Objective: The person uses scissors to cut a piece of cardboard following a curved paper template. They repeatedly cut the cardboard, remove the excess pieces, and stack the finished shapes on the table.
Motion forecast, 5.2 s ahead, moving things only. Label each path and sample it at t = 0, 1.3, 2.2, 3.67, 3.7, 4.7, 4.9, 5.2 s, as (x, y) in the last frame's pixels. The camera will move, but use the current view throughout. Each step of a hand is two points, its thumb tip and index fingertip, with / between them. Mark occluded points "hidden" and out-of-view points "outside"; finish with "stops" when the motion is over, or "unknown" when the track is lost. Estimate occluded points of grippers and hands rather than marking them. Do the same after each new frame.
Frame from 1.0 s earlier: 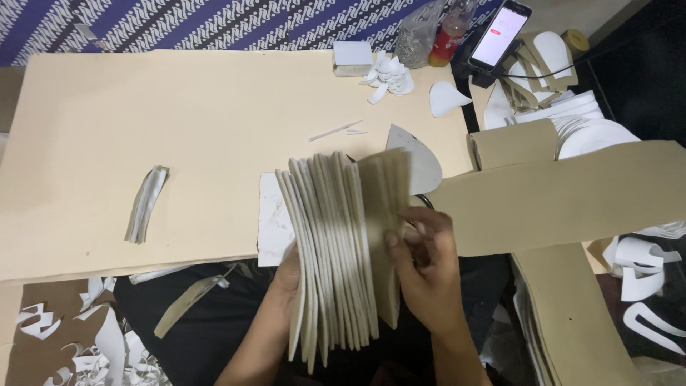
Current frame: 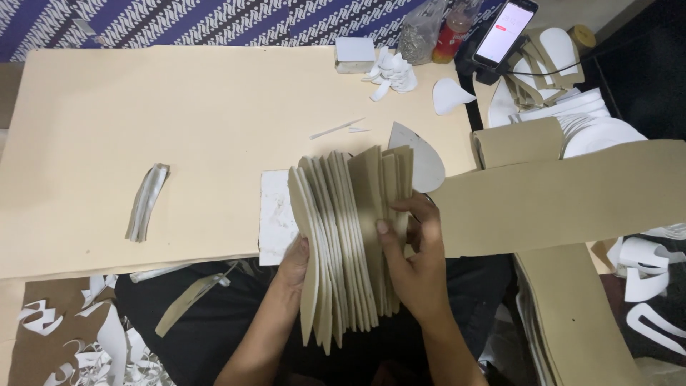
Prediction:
stack of curved cardboard cutouts: (348, 244) (347, 243) (346, 241) (318, 208) (318, 208) (252, 74) stops
black scissors: (420, 194) (420, 194) (420, 194) (420, 194) (420, 194) (341, 177) (305, 158) (306, 160)
left hand: (309, 241)/(341, 212) (308, 246)/(338, 215) (309, 240)/(331, 216) (251, 168)/(293, 193) (267, 179)/(294, 192) (268, 191)/(263, 191) (336, 258)/(332, 249) (365, 248)/(359, 237)
right hand: (383, 226)/(385, 212) (362, 242)/(356, 230) (338, 261)/(347, 239) (319, 248)/(306, 250) (320, 244)/(307, 249) (357, 210)/(359, 188) (316, 185)/(324, 170) (332, 192)/(341, 173)

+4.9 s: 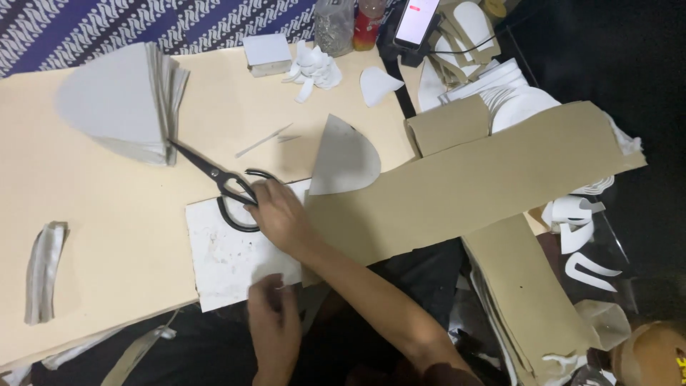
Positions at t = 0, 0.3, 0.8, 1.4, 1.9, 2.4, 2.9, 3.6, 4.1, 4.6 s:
long tan cardboard strip: (472, 184) (472, 184) (461, 194) (506, 197) (434, 281) (516, 338) (506, 284) (499, 197) (469, 241) (545, 309)
left hand: (281, 287)/(277, 277) (314, 265)/(306, 254) (324, 243)/(304, 226) (314, 254)/(290, 220) (382, 264)/(394, 217) (419, 238)/(417, 206) (402, 182)/(394, 160) (438, 231)/(407, 184) (430, 213)/(415, 189) (387, 280)/(388, 255)
right hand: (248, 210)/(253, 191) (264, 216)/(271, 193) (497, 195)/(536, 207) (684, 153)/(641, 123) (508, 175)/(494, 182) (477, 314)/(466, 212) (428, 271)/(439, 222) (455, 207)/(478, 176) (445, 225)/(478, 185) (470, 282)/(547, 219)

